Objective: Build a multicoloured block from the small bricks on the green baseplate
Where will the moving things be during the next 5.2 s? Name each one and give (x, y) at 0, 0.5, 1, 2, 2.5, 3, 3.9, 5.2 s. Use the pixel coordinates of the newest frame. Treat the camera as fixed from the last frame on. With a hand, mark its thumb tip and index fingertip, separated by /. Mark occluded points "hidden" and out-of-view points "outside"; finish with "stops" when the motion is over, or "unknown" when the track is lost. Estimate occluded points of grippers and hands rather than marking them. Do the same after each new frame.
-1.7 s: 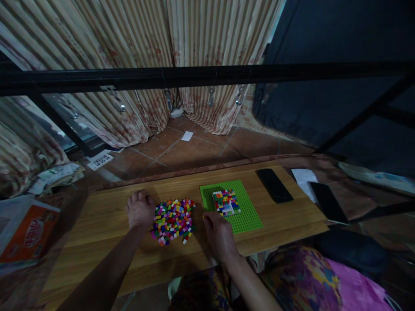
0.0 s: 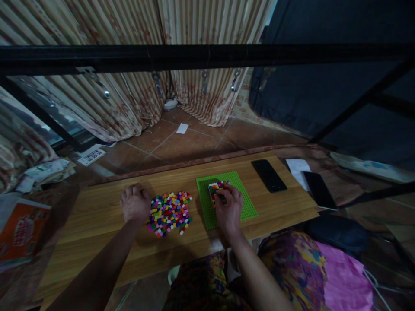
right hand: (219, 195)/(217, 193) (215, 197)/(213, 193) (195, 199)/(188, 201) (215, 193)/(210, 195) (216, 194)/(213, 189) (216, 194)/(215, 186) (188, 203)/(180, 202) (217, 199)/(215, 201)

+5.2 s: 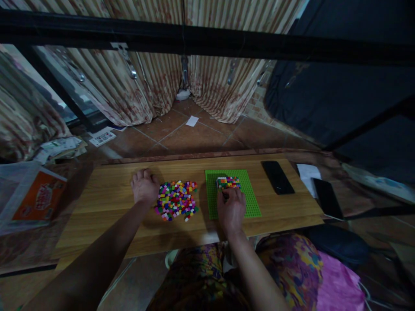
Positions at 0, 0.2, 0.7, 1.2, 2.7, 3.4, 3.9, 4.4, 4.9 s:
small dark brick: hidden hidden hidden hidden hidden (196, 206) (222, 195) (219, 190) (218, 191)
right hand: (224, 192)/(222, 194) (224, 192)/(222, 194) (224, 192)/(223, 194) (223, 189)/(225, 192) (216, 186)/(220, 179) (200, 211)/(194, 205) (226, 198)/(223, 193) (220, 194)/(217, 190) (220, 195)/(216, 190)

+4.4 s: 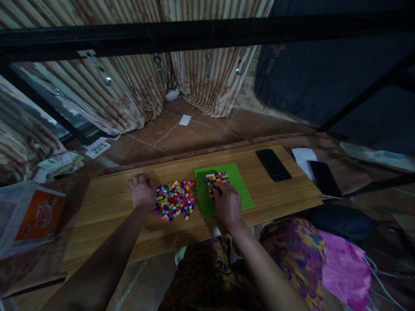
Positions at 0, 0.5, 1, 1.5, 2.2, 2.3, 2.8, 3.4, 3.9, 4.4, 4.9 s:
small green brick: hidden hidden hidden hidden hidden hidden (192, 207) (211, 195) (216, 187) stops
right hand: (216, 189)/(212, 185) (216, 190)/(212, 186) (217, 187)/(214, 184) (217, 187)/(215, 182) (202, 206)/(196, 204) (199, 209)/(192, 206) (195, 209)/(190, 211) (216, 195)/(210, 195) (218, 188)/(213, 187) (217, 187)/(212, 187) (219, 187)/(214, 184)

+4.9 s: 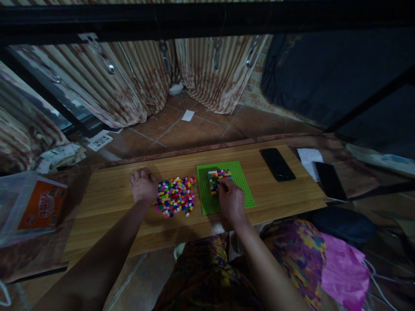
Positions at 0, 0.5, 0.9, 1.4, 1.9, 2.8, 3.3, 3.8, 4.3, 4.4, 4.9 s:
small white brick: (187, 214) (187, 214) (187, 214) hidden hidden (197, 201) (194, 195) (212, 192) (220, 184) stops
right hand: (221, 184)/(216, 181) (220, 184)/(218, 181) (222, 184)/(221, 180) (190, 217)/(184, 218) (196, 210)/(190, 208) (199, 203)/(193, 203) (196, 199)/(192, 197) (215, 194)/(209, 191) (223, 185)/(218, 185) stops

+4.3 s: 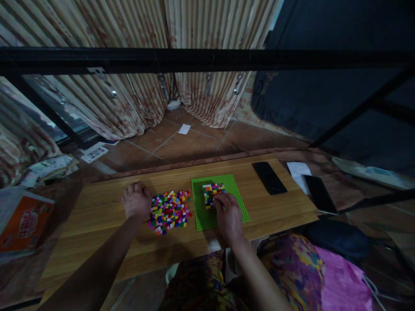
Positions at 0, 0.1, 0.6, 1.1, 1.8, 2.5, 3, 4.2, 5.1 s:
right hand: (217, 199)/(212, 199) (218, 198)/(213, 198) (216, 198)/(211, 197) (220, 201)/(215, 197) (219, 206)/(211, 199) (189, 226)/(183, 225) (189, 225)/(184, 225) (188, 231)/(184, 229) (189, 222)/(186, 224)

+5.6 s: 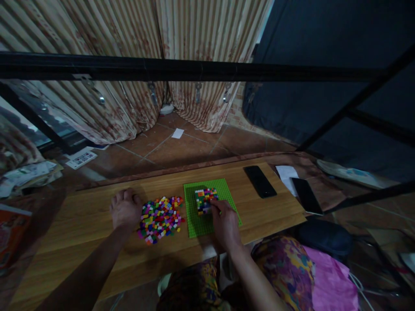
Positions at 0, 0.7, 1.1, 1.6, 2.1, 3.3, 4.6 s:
small yellow brick: (178, 230) (178, 230) (178, 230) (178, 230) (178, 230) hidden (210, 203)
right hand: (215, 206)/(209, 202) (213, 204)/(210, 202) (210, 205)/(210, 201) (210, 203)/(211, 202) (210, 203)/(210, 202) (181, 233)/(176, 235) (212, 204)/(209, 201)

